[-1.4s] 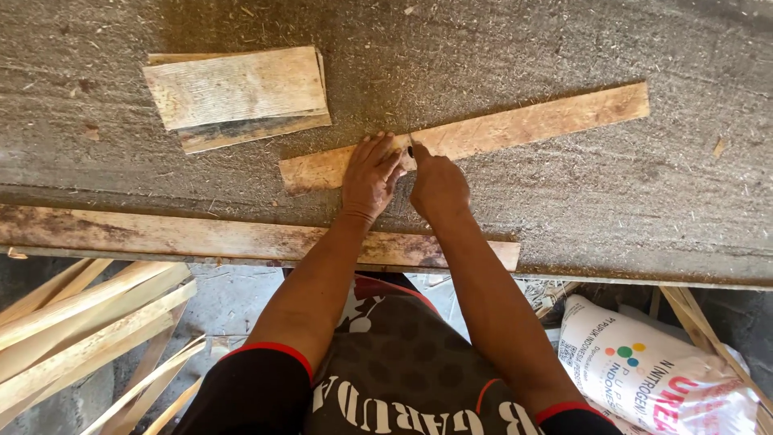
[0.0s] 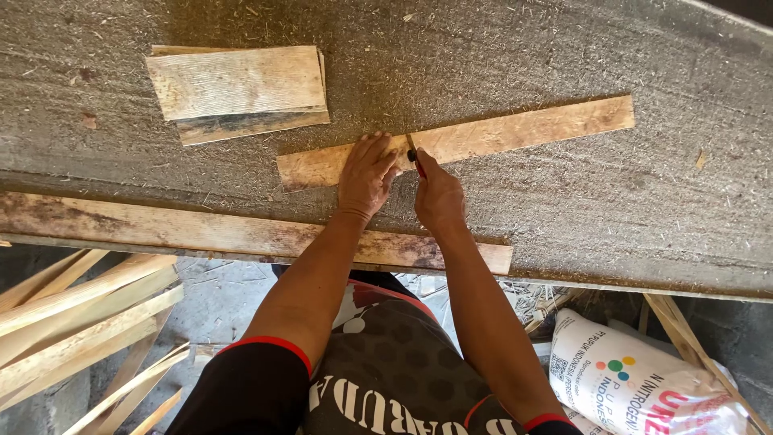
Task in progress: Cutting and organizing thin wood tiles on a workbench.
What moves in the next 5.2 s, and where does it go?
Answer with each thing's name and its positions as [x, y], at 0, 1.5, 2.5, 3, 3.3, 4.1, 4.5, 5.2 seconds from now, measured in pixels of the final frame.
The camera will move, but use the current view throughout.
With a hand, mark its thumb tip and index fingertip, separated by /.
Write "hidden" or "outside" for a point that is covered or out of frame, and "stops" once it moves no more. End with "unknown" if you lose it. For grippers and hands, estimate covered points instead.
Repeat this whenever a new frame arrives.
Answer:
long thin wood strip: [501, 132] [498, 135] [509, 153] [529, 161] [546, 157] [549, 125] [555, 148] [405, 113]
short wood strip offcut: hidden hidden hidden hidden hidden hidden [279, 261] [248, 198]
red utility knife: [419, 167] [418, 192] [497, 251] stops
left hand: [397, 166]/[396, 151] [396, 169]/[393, 152] [411, 189]/[404, 158] [413, 214]/[391, 204] [407, 225]/[387, 214] [367, 232]/[355, 228] [358, 222]/[350, 226] [299, 154]/[290, 137]
right hand: [423, 178]/[420, 149] [430, 206]/[419, 180] [481, 187]/[514, 179] [500, 170]/[493, 160] [501, 174]/[498, 159] [418, 210]/[424, 206] [457, 181]/[464, 170] [429, 187]/[434, 176]

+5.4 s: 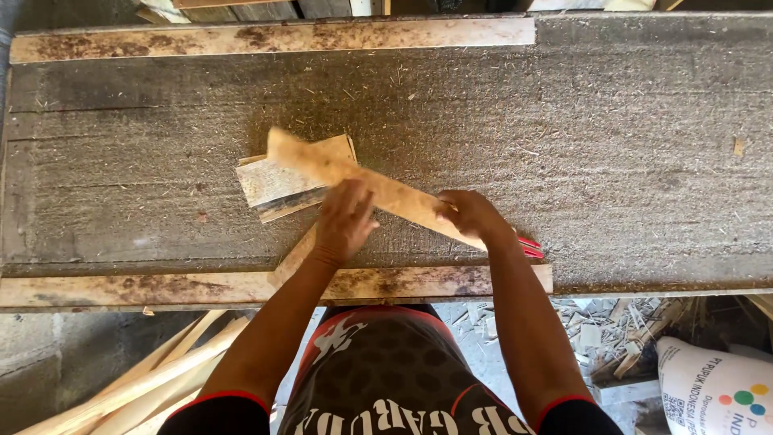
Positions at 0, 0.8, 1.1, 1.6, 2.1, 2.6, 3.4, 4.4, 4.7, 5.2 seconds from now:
long thin wood strip: [380, 191] [355, 199] [341, 216] [343, 213] [357, 220] [355, 220] [357, 216] [278, 216] [170, 250] [114, 271]
short wood strip offcut: [304, 251] [304, 251] [304, 251] [304, 251] [304, 251] [304, 251] [304, 251] [304, 251] [304, 251] [276, 253]
red utility knife: [528, 247] [499, 231] [505, 232] [493, 209] [492, 219] [484, 217] [489, 237] [525, 192] [515, 209] [515, 209]
left hand: [376, 216]/[368, 182] [364, 181]/[377, 174] [354, 204]/[360, 196] [434, 209]/[439, 187] [443, 227]/[461, 214] [441, 227]/[461, 212] [440, 229]/[461, 213] [397, 249]/[407, 231] [300, 251]/[315, 227] [248, 257]/[266, 239]
right hand: [438, 209]/[437, 202] [506, 249]/[511, 226] [513, 237]/[519, 232] [494, 228]/[493, 199] [494, 235]/[493, 207] [488, 232]/[486, 208] [493, 257]/[485, 232] [502, 214]/[526, 183] [376, 231]/[364, 215] [335, 232]/[322, 220]

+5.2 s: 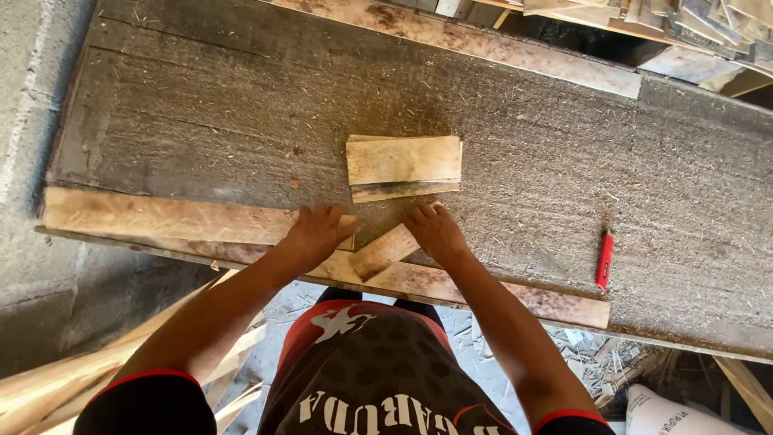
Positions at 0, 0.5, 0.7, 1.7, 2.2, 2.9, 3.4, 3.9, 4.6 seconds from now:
long thin wood strip: [199, 221] [217, 189] [223, 195] [306, 256] [245, 177] [101, 94] [93, 85] [86, 89] [79, 84]
short wood strip offcut: [393, 245] [566, 235] [611, 251] [650, 252] stops
left hand: [335, 237]/[357, 224] [337, 232]/[359, 217] [337, 232]/[356, 212] [394, 183]/[390, 133] [217, 135]/[182, 107] [82, 222]/[71, 212] [112, 222]/[89, 213] [113, 219]/[67, 209] [114, 214]/[64, 201]
right hand: [417, 232]/[405, 217] [533, 254]/[550, 254] [586, 248]/[582, 252] [349, 273]/[351, 256] [241, 218]/[241, 212] [117, 99]/[122, 103] [111, 102]/[122, 106] [108, 107]/[127, 115] [94, 83]/[108, 35]

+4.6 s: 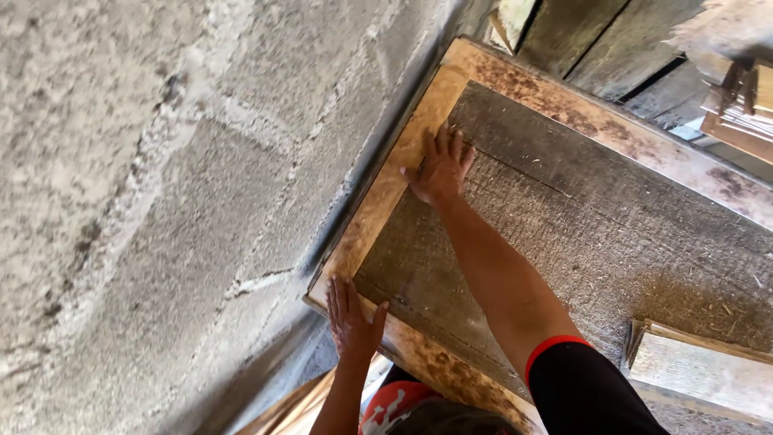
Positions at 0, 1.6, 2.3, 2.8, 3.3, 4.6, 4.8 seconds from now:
long thin wood strip: [396, 173] [418, 162] [514, 113] stops
pale tan wood tile: [707, 376] [707, 376] [707, 376] [707, 376] [654, 348] [556, 304] [556, 304]
small stack of thin wood tiles: [700, 379] [700, 379] [700, 379] [700, 379] [619, 323] [496, 271] [496, 271]
left hand: [385, 303]/[347, 279] [376, 351]/[349, 323] unknown
right hand: [401, 169]/[428, 127] [449, 157]/[485, 115] [717, 404]/[745, 400] outside outside outside outside

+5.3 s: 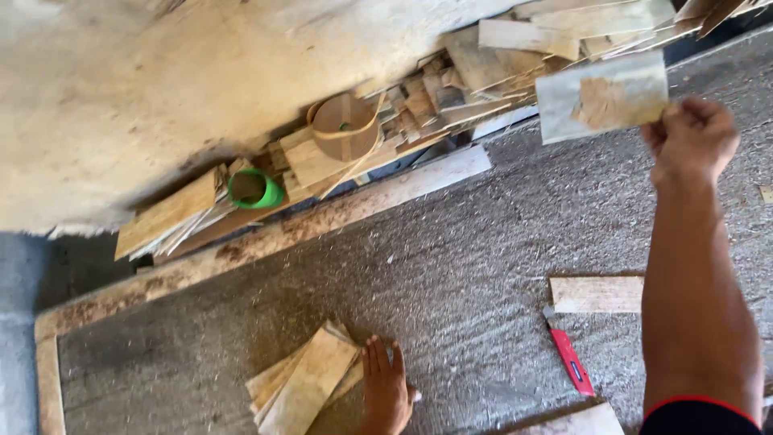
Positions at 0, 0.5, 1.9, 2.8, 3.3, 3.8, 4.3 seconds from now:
gray rectangular plate with brown patch: [601, 98] [455, 238] [399, 291] stops
pale tan wood tile: [309, 383] [323, 337] [309, 350] [294, 316] [236, 319] [199, 307] [159, 302]
whitish wood tile with dark stains: hidden [282, 349] [307, 342] [271, 368] stops
small stack of thin wood tiles: [296, 378] [317, 324] [316, 325] [298, 339] stops
left hand: [417, 390]/[391, 341] [388, 352]/[377, 330] [259, 415]/[228, 385] [246, 411]/[249, 405] outside outside [92, 353]/[75, 344]
right hand: [671, 108]/[688, 99] [504, 253]/[511, 245] [335, 360]/[342, 336] [326, 330]/[332, 317] [263, 331]/[268, 319] [221, 310]/[228, 298] [175, 295]/[181, 284]

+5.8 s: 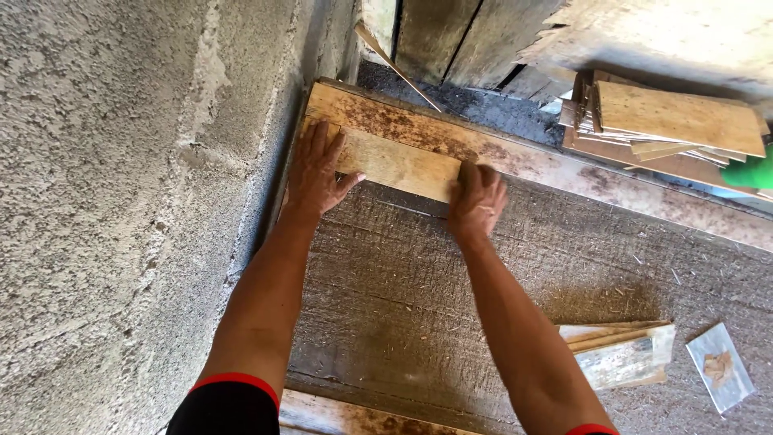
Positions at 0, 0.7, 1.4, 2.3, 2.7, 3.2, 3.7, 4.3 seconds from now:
whitish wood tile with dark stains: [610, 365] [610, 365] [610, 365] [610, 365] [610, 365] [598, 383] [601, 367] [497, 327]
left hand: [365, 172]/[340, 128] [370, 178]/[331, 126] [369, 177]/[331, 124] [352, 218]/[323, 181] [424, 337]/[417, 284] [454, 356]/[443, 316] [480, 377]/[461, 330] [448, 311]/[447, 304]
right hand: [456, 183]/[464, 162] [476, 159]/[473, 138] [436, 195]/[458, 169] [594, 370]/[594, 319] [588, 384]/[603, 341] [604, 399]/[606, 357] [601, 395]/[614, 351] [519, 355]/[563, 307]

